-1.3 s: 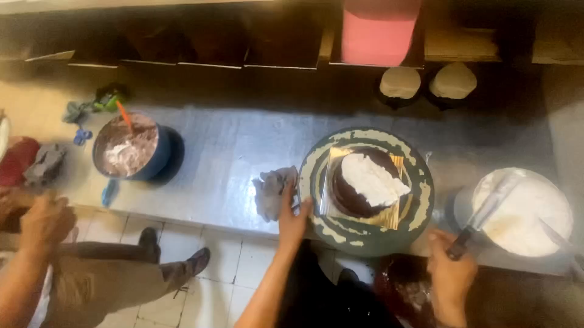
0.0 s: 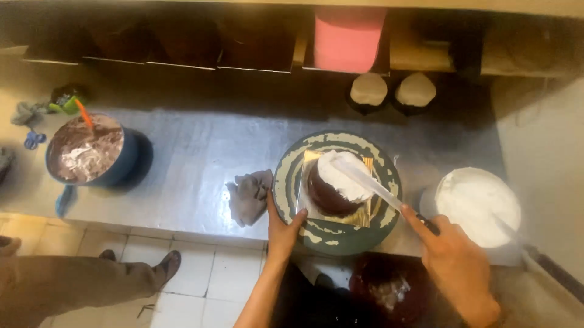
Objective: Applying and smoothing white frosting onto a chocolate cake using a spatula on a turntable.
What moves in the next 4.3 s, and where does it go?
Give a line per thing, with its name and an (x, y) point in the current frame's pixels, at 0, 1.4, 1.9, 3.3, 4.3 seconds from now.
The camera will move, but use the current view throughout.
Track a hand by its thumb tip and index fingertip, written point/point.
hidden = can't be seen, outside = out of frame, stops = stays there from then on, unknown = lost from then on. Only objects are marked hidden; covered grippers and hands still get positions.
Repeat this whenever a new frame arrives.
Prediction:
offset icing spatula: (387, 197) (381, 211) (376, 219) (377, 219) (374, 215)
worn green cake turntable: (337, 192) (330, 186) (332, 184) (330, 181) (328, 180)
frosted chocolate cake on gold board: (339, 184) (331, 180) (333, 177) (333, 173) (331, 170)
left hand: (304, 211)/(271, 188) (285, 213)/(269, 200) (299, 228)/(284, 219) (293, 221)/(282, 209) (287, 216)/(277, 203)
right hand: (425, 243)/(408, 212) (410, 252)/(395, 223) (404, 263)/(398, 237) (408, 266)/(400, 238) (399, 258)/(395, 230)

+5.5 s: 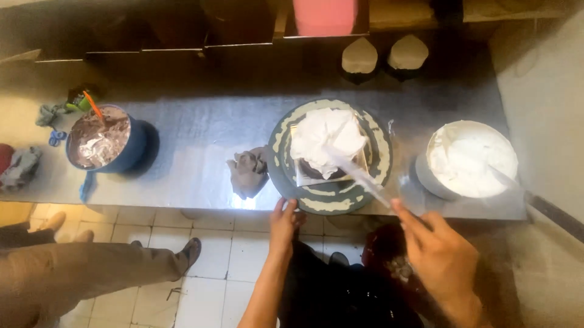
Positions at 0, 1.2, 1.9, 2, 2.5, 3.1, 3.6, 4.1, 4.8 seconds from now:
offset icing spatula: (372, 188) (395, 142) (392, 146) (399, 149) (371, 176) (366, 182) (380, 185) (372, 182) (368, 182)
left hand: (294, 202)/(292, 195) (282, 134)/(281, 127) (284, 140)/(272, 132) (280, 157)/(277, 156) (293, 201)/(298, 195) (292, 197)/(297, 198) (279, 192)/(287, 189) (312, 211)/(315, 218) (332, 223)/(336, 224)
right hand: (404, 227)/(395, 201) (375, 181)/(379, 177) (396, 185)/(405, 165) (413, 195)/(419, 169) (399, 225)/(392, 195) (393, 231)/(386, 204) (397, 229)/(392, 200) (394, 229)/(388, 201) (388, 228)/(383, 200)

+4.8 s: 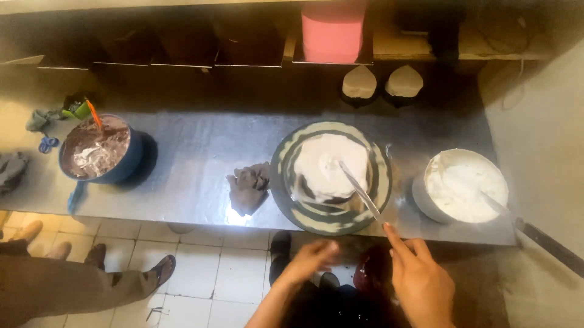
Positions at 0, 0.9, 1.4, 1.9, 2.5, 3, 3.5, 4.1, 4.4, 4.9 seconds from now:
offset icing spatula: (372, 208) (370, 207) (369, 208) (369, 210) (364, 210) (363, 212) (360, 212) (357, 227) (473, 249) (500, 315)
left hand: (333, 245)/(336, 246) (321, 232)/(325, 239) (319, 235)/(322, 245) (288, 216)/(298, 215) (334, 247)/(340, 248) (332, 248)/(337, 249) (351, 265)/(355, 267) (310, 236)/(315, 222) (332, 260)/(338, 246) (458, 250)/(469, 231)
right hand: (392, 254)/(387, 226) (385, 254)/(382, 225) (384, 255)/(381, 226) (382, 256)/(381, 226) (378, 254)/(376, 226) (376, 255)/(374, 225) (372, 254)/(371, 224) (378, 272)/(373, 245) (466, 291)/(478, 267) outside

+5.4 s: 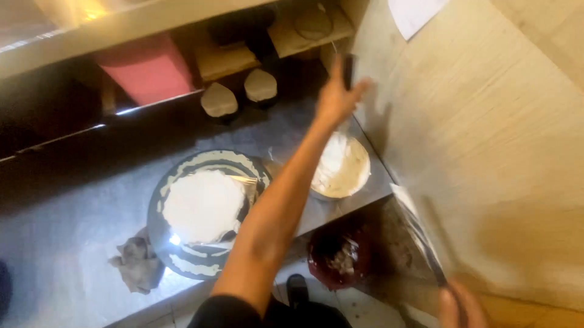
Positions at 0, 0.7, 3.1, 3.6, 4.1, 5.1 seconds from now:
offset icing spatula: (396, 232) (379, 203) hidden hidden (340, 120) (387, 195)
worn green cake turntable: (206, 216) (206, 216) (216, 220) (228, 214) (218, 207) (218, 207)
frosted chocolate cake on gold board: (204, 208) (204, 208) (210, 212) (224, 206) (213, 200) (213, 200)
dark wooden-handled spatula: (345, 96) (315, 94) stops
left hand: (365, 83)/(340, 59) (321, 208)/(306, 192) (209, 282)/(208, 264) (222, 280)/(222, 264) (284, 279)/(281, 249) (328, 218)/(312, 188)

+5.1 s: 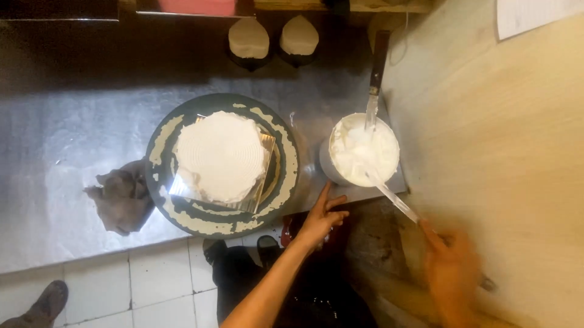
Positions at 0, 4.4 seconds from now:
offset icing spatula: (409, 212) (281, 122)
worn green cake turntable: (222, 166) (237, 160)
frosted chocolate cake on gold board: (222, 158) (244, 145)
left hand: (339, 216)/(328, 180) (228, 219)/(230, 209)
right hand: (431, 247)/(426, 225) (362, 66)/(347, 65)

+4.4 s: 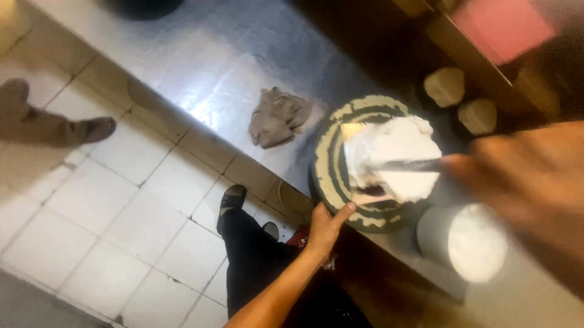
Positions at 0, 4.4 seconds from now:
offset icing spatula: (420, 165) (460, 168)
left hand: (352, 206)/(350, 198) (365, 228)/(364, 216)
right hand: (544, 186)/(529, 174) (540, 170)/(528, 155)

